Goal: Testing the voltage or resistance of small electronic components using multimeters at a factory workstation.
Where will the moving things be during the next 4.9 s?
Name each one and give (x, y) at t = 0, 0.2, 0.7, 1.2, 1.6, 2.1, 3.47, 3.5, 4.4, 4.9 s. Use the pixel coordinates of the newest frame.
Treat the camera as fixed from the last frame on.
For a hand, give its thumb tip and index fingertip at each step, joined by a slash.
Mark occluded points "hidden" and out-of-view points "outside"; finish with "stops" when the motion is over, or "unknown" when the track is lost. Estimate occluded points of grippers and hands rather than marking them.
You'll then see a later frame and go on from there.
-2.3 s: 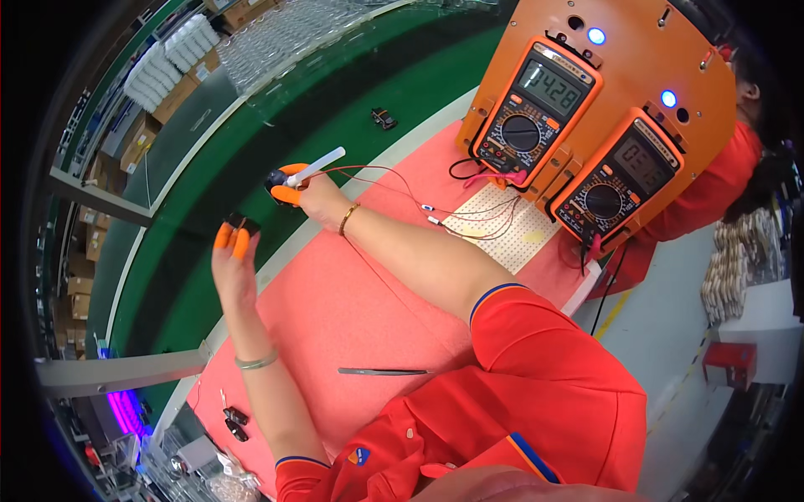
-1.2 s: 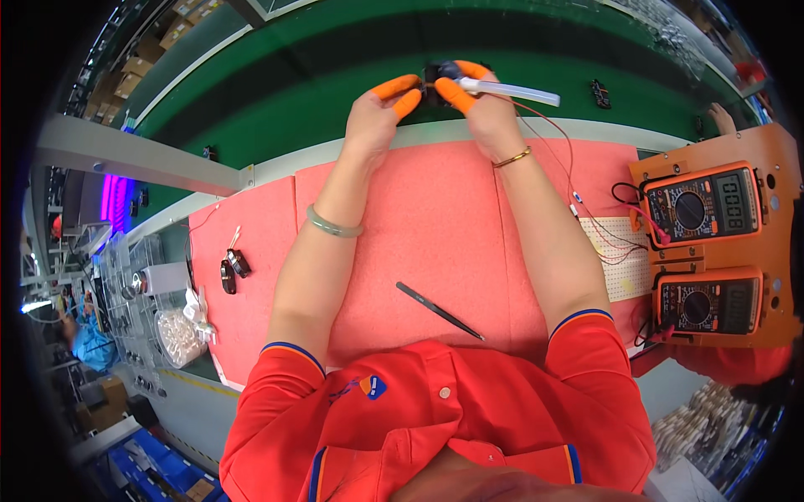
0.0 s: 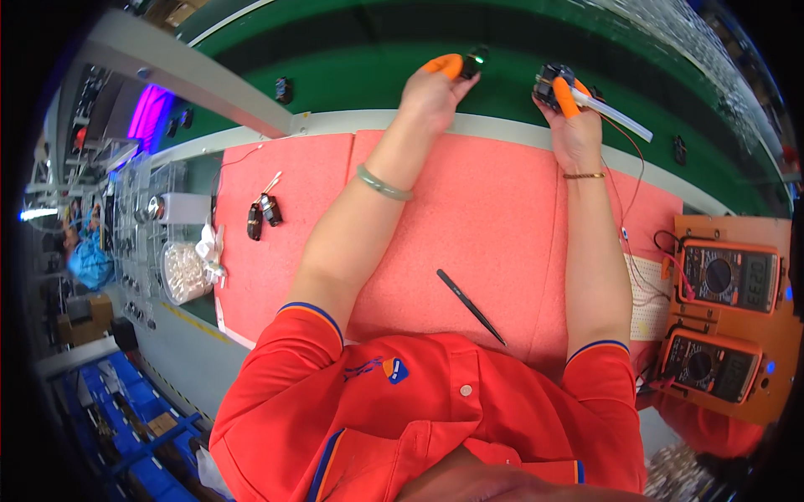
black test fixture with white tube and wires: (562, 85) (564, 84) (565, 85) (541, 76) (547, 80) (537, 84) (552, 88) (551, 88) (510, 84) (514, 83)
small black electronic module: (474, 63) (480, 73) (664, 136) stops
small black electronic module: (546, 85) (548, 86) (550, 87) (516, 83) (538, 75) (516, 90) (482, 66) (476, 63) (646, 134) (646, 134)
small black electronic module: (283, 89) (283, 89) (283, 89) (357, 59) (421, 71) (518, 78) (535, 88) (534, 88) (465, 71) (457, 67)
left hand: (453, 67)/(460, 60) (464, 72)/(461, 64) (487, 71)/(477, 55) (339, 64)/(340, 48) (389, 72)/(394, 56) (494, 91)/(500, 79) (470, 69)/(471, 62) (468, 72)/(466, 65) (478, 87)/(475, 70) (482, 86)/(480, 64)
right hand: (560, 85)/(557, 74) (560, 86)/(556, 76) (564, 85)/(561, 76) (535, 79)/(546, 69) (533, 77)/(537, 69) (538, 83)/(530, 74) (552, 85)/(554, 76) (552, 85)/(554, 76) (504, 93)/(513, 78) (509, 88)/(519, 81)

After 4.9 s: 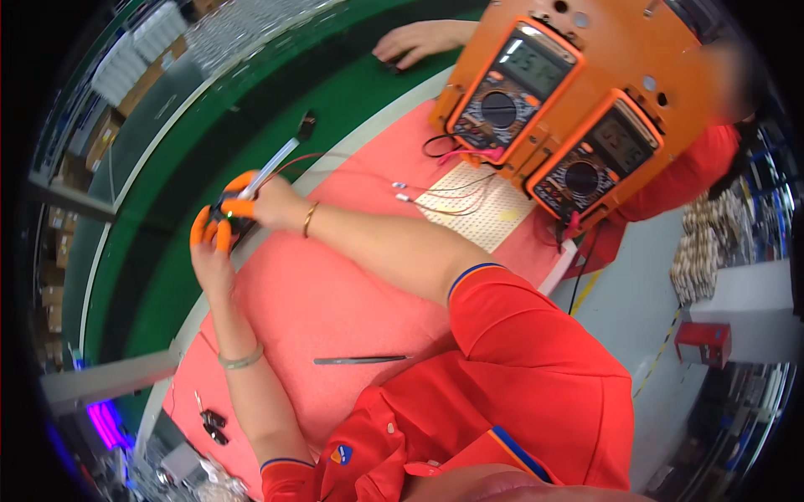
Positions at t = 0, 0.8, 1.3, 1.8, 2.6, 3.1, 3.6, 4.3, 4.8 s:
black test fixture with white tube and wires: (231, 201) (260, 172) (267, 169) (273, 172) (282, 222) (273, 224) (269, 230) (249, 203) (238, 209)
small black electronic module: (219, 211) (228, 194) (242, 200) (305, 134) stops
small black electronic module: hidden hidden hidden hidden hidden (147, 340) (147, 340) (147, 340) (185, 243)
left hand: (225, 221)/(213, 207) (191, 227)/(203, 207) (209, 228)/(195, 229) (250, 231)/(233, 223) (258, 270)/(241, 260) (248, 273)/(240, 265) (240, 280)/(241, 279) (209, 272)/(192, 268) (209, 236)/(191, 219)
right hand: (230, 210)/(234, 193) (255, 164)/(254, 158) (261, 162)/(256, 160) (259, 167)/(257, 157) (279, 214)/(269, 207) (275, 214)/(266, 211) (270, 221)/(261, 222) (253, 193)/(241, 193) (239, 206)/(232, 198)

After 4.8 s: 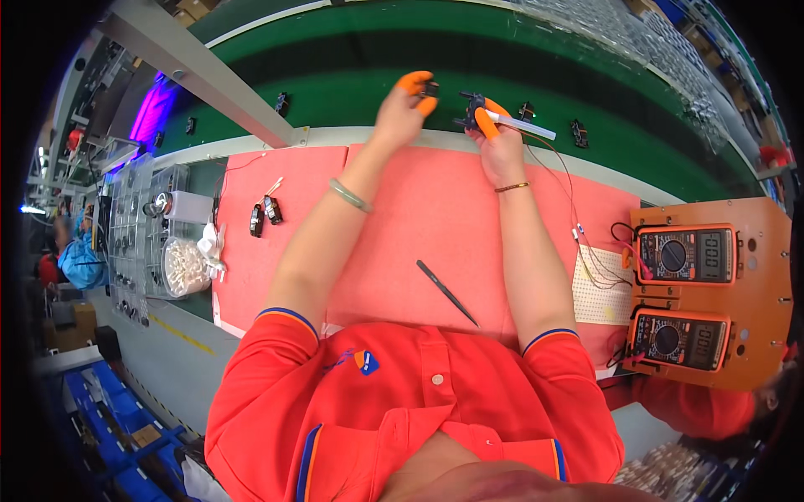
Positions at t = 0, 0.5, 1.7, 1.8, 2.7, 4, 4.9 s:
black test fixture with white tube and wires: (475, 113) (473, 111) (483, 102) (480, 103) (489, 98) (482, 105) (519, 104)
small black electronic module: (427, 88) (456, 109) (483, 101) (481, 102) (490, 97) hidden (459, 88)
small black electronic module: (281, 103) (281, 103) (466, 97) (463, 98) (467, 103) (471, 102) (507, 103)
left hand: (432, 101)/(430, 75) (455, 115)/(452, 88) (454, 107)/(453, 85) (448, 106)/(449, 89) (445, 102)/(453, 92) (459, 105)/(461, 95) (442, 83)/(460, 82)
right hand: (481, 113)/(478, 102) (473, 115)/(475, 104) (488, 109)/(492, 97) (480, 110)/(486, 97) (486, 107)/(491, 93) (484, 108)/(482, 98) (519, 102)/(521, 92)

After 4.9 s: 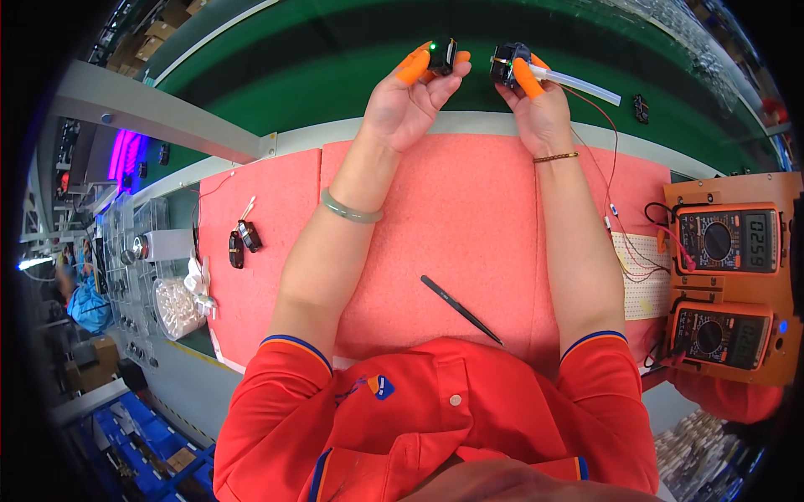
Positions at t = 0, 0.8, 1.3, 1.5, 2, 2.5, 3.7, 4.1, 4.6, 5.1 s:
black test fixture with white tube and wires: (519, 67) (525, 61) (497, 69) (472, 64) (489, 64) (507, 70) (481, 66) (467, 78) (500, 69) (511, 68)
small black electronic module: (441, 55) (642, 103) stops
small black electronic module: (504, 65) (511, 60) (492, 66) (490, 67) (455, 72) (470, 56) (582, 83) stops
small black electronic module: hidden hidden (245, 109) (245, 109) (245, 109) (245, 109) (428, 65) (452, 85) (464, 75) (482, 69)
left hand: (418, 53)/(441, 48) (422, 54)/(409, 44) (465, 75)/(464, 64) (435, 75)/(437, 64) (418, 69)/(412, 54) (435, 58)/(462, 53) (399, 53)/(423, 65) (424, 59)/(442, 90) (425, 55)/(446, 65) (472, 82)/(475, 67)
right hand: (519, 64)/(518, 52) (528, 65)/(527, 53) (502, 71)/(497, 54) (476, 76)/(471, 58) (485, 66)/(485, 60) (513, 66)/(508, 60) (484, 71)/(479, 54) (468, 86)/(465, 69) (504, 68)/(488, 59) (529, 64)/(497, 60)

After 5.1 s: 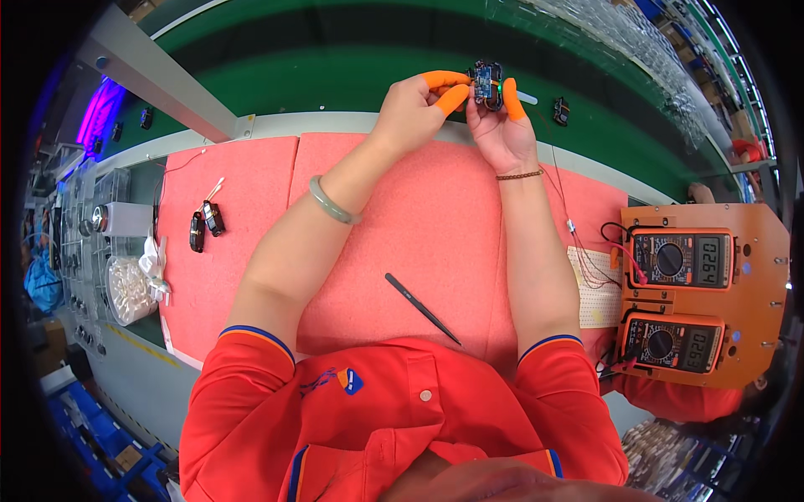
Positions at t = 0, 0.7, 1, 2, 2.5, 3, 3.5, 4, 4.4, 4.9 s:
black test fixture with white tube and wires: (498, 87) (467, 77) (456, 80) (491, 90) (486, 88) (487, 93) (465, 87) (472, 83) (461, 84) (457, 85)
small black electronic module: (484, 83) (503, 79) (528, 97) (487, 86) (456, 83) (572, 115) stops
small black electronic module: hidden hidden (244, 83) (244, 83) (244, 83) (244, 83) (441, 71) (479, 84) (461, 86) (453, 86)
left hand: (459, 94)/(464, 80) (441, 79)/(442, 67) (426, 79)/(427, 65) (434, 68)/(449, 67) (423, 65)/(433, 73) (357, 47)/(348, 25) (406, 81)/(408, 50) (453, 86)/(449, 51) (243, 85)/(238, 72) (231, 93)/(225, 91)
right hand: (515, 85)/(486, 77) (467, 89)/(471, 73) (447, 96)/(459, 81) (498, 87)/(492, 80) (495, 84)/(488, 77) (498, 91)/(490, 85) (471, 90)/(465, 76) (472, 88)/(472, 77) (460, 90)/(461, 77) (458, 90)/(459, 78)

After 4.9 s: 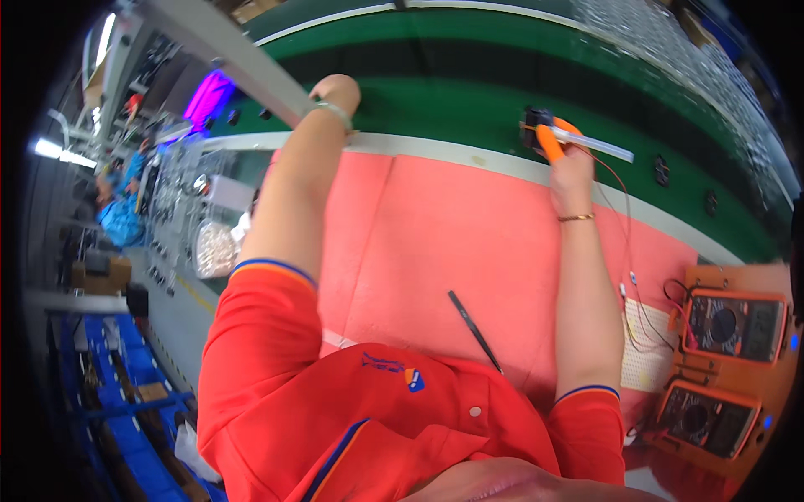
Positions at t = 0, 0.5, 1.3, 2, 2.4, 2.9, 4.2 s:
black test fixture with white tube and wires: (544, 125) (561, 120) (563, 123) (555, 126) (557, 124) (573, 126) (539, 121)
small black electronic module: (531, 125) (567, 124) (565, 118) (527, 140) (520, 104) (521, 107) hidden
small black electronic module: hidden (494, 101) (517, 123) (521, 115) (544, 121) (561, 122) (522, 112)
left hand: (343, 103)/(338, 100) (505, 112)/(502, 97) (513, 119)/(526, 117) (525, 128)/(527, 121) (520, 117)/(521, 111) (501, 94)/(517, 103) (513, 118)/(511, 104)
right hand: (543, 131)/(546, 119) (559, 125)/(563, 116) (556, 128)/(562, 120) (561, 128)/(555, 120) (561, 126)/(559, 116) (578, 128)/(576, 119) (539, 131)/(541, 126)

